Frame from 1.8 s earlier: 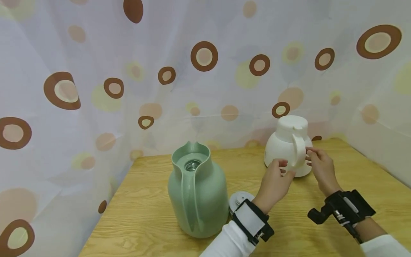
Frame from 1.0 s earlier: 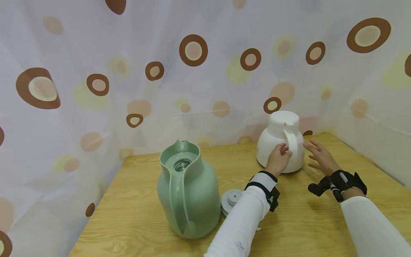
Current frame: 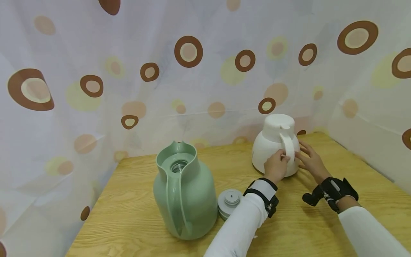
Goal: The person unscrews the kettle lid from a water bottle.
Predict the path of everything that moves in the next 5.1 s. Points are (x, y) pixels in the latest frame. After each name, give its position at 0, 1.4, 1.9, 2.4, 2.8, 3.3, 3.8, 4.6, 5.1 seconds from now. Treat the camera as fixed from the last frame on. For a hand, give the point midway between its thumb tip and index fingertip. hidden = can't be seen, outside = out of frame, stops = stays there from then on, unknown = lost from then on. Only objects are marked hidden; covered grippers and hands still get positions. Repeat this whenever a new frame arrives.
white thermos kettle: (275, 149) (284, 171) (289, 179) (288, 186) (287, 189) (284, 189) (285, 190) stops
white kettle lid: (280, 121) (289, 139) (295, 146) (295, 151) (292, 152) stops
left hand: (291, 155) (309, 180) (319, 191) (320, 199) (317, 203) (315, 204) (318, 200) stops
right hand: (299, 144) (312, 164) (319, 172) (319, 178) (317, 180) (316, 179) (297, 155) (280, 158) (281, 158)

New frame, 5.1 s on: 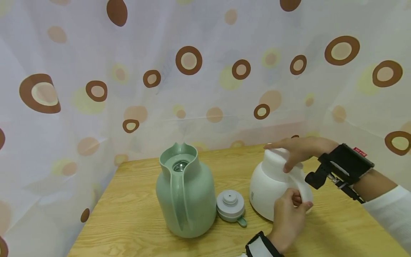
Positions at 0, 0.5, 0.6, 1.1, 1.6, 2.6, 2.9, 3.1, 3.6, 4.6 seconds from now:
right hand: (276, 158) (276, 158) (276, 158) (278, 159) (274, 159) (268, 155) stops

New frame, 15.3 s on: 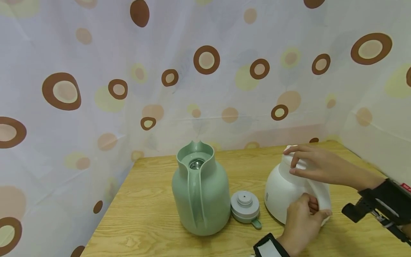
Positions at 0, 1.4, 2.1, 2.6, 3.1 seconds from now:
right hand: (293, 170) (288, 156) stops

